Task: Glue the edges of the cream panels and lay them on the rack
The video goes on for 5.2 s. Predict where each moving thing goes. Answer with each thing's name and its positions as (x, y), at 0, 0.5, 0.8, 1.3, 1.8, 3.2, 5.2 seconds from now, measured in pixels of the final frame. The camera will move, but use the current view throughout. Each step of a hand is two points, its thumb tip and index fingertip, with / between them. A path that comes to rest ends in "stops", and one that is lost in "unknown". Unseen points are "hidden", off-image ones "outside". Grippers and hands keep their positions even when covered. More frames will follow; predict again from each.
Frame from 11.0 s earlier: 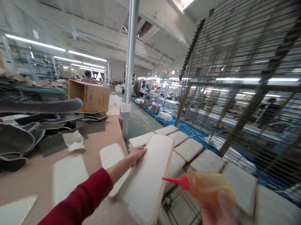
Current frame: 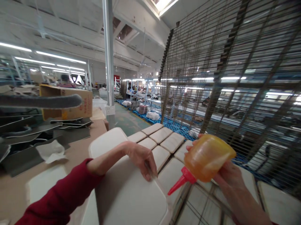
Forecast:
glue bottle with red nozzle: (206, 159) (210, 168) (212, 169) (209, 165) (208, 163) (207, 166) hidden
cream panel: (131, 195) (135, 209) (136, 210) (137, 203) (132, 197) (129, 193) (129, 183)
left hand: (150, 188)/(157, 186) (156, 201)/(167, 202) (156, 205)/(167, 202) (155, 194)/(164, 192) (150, 178)/(156, 178) (145, 163)/(144, 166) (137, 152)/(137, 155)
right hand: (221, 157)/(206, 139) (230, 168)/(205, 140) (233, 168)/(203, 141) (226, 163)/(203, 141) (221, 162)/(208, 146) (219, 169)/(214, 151) unknown

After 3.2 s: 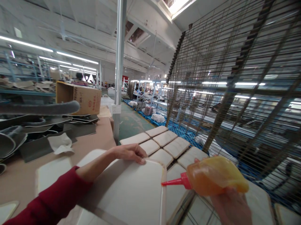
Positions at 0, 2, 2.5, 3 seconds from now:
glue bottle with red nozzle: (214, 177) hidden (206, 186) (199, 185)
cream panel: (128, 194) (128, 183) (129, 184) (127, 187)
left hand: (146, 165)/(145, 168) (139, 153)/(139, 156) (138, 151)/(136, 154) (138, 150)/(136, 153)

